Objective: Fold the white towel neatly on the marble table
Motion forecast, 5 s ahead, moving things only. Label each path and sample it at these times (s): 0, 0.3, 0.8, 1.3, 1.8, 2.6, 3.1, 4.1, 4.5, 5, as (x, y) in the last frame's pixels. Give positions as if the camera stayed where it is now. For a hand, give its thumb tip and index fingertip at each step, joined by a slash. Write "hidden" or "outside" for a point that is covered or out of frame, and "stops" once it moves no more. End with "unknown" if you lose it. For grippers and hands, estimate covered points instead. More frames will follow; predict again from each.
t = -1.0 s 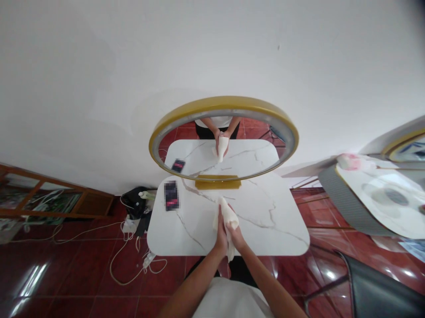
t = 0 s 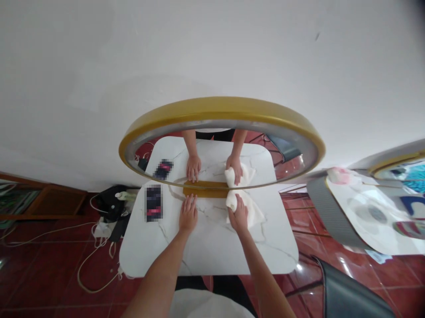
white towel: (244, 208) (236, 209) (241, 208) (239, 208) (230, 209) (228, 209) (213, 208) (235, 210) (215, 208) (238, 208)
right hand: (231, 207)/(238, 195) (222, 210)/(225, 196) (227, 212)/(226, 198) (227, 210)/(226, 203) (222, 210)/(221, 202) (219, 208)/(220, 200) (206, 214)/(204, 202) (225, 215)/(223, 200) (204, 218)/(202, 202) (227, 215)/(226, 200)

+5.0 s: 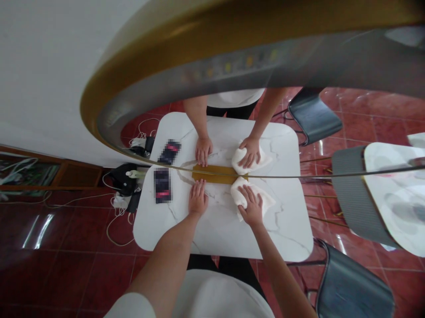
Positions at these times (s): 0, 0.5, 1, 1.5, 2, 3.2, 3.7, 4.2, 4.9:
white towel: (252, 198) (226, 197) (237, 199) (250, 199) (256, 197) (253, 197) (247, 201) (245, 198) (225, 197)
right hand: (240, 203)/(240, 188) (215, 205)/(213, 190) (225, 204)/(223, 189) (238, 202)/(236, 188) (246, 196)/(246, 183) (242, 198)/(241, 183) (236, 205)/(234, 191) (231, 199)/(233, 185) (211, 206)/(210, 191)

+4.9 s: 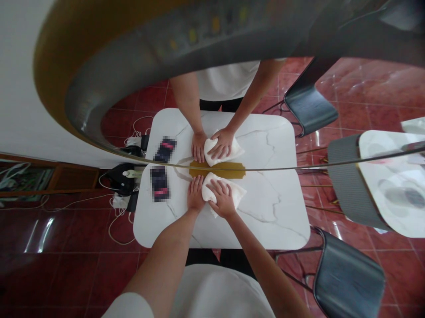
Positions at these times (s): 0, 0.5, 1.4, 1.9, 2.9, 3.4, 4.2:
white towel: (222, 192) (221, 190) (222, 189) (217, 189) (219, 189) (231, 191) (212, 196)
left hand: (208, 191)/(202, 177) (207, 190)/(201, 177) (203, 189)/(201, 177) (204, 190)/(201, 178) (206, 190)/(201, 178) (202, 190)/(202, 177) (185, 197)/(184, 186)
right hand: (209, 200)/(207, 186) (207, 196)/(206, 180) (211, 190)/(209, 177) (210, 189)/(206, 176) (208, 192)/(205, 178) (217, 193)/(221, 178) (197, 197)/(204, 180)

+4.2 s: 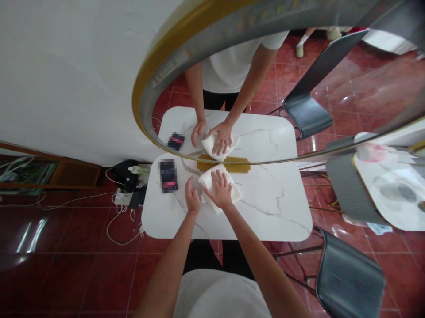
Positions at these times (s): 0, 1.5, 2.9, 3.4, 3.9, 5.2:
white towel: (220, 187) (199, 185) (198, 185) (198, 184) (207, 185) (194, 181)
left hand: (194, 187)/(193, 178) (207, 182)/(207, 170) (205, 184)/(208, 172) (205, 181)/(207, 169) (215, 185)/(220, 173) (200, 173)/(200, 162)
right hand: (206, 188)/(212, 173) (230, 186)/(234, 173) (215, 184)/(215, 171) (216, 183)/(219, 169) (222, 182)/(226, 168) (220, 181)/(220, 169)

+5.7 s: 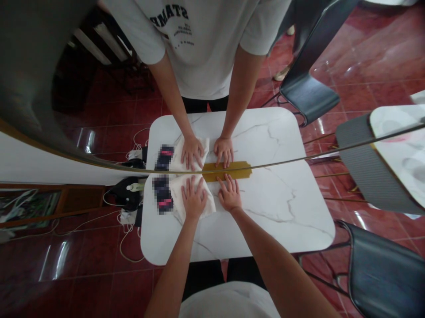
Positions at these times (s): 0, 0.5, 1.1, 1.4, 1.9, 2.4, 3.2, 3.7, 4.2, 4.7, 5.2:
white towel: (193, 196) (190, 195) (196, 200) (198, 200) (201, 199) (192, 198) (192, 198) (192, 197) (193, 198) (202, 202) (196, 202)
left hand: (203, 191)/(202, 179) (201, 184)/(199, 173) (208, 195)/(208, 181) (209, 196)/(207, 182) (215, 195)/(215, 181) (204, 194)/(202, 180) (204, 194)/(202, 180) (202, 186)/(199, 173) (205, 191)/(202, 178) (216, 201)/(218, 186) (208, 198)/(207, 184)

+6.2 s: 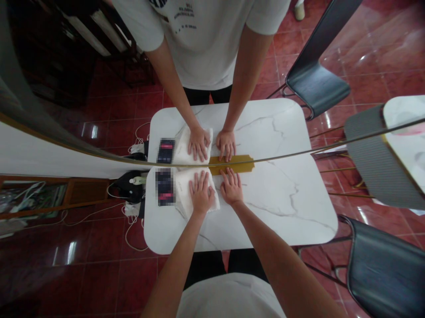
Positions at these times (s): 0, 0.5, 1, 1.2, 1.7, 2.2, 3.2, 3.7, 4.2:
left hand: (210, 188)/(208, 173) (211, 186)/(210, 171) (217, 193)/(220, 179) (218, 193)/(222, 179) (208, 186)/(205, 173) (204, 183)/(200, 170) (217, 189)/(218, 176) (210, 185)/(207, 172) (215, 187)/(217, 173)

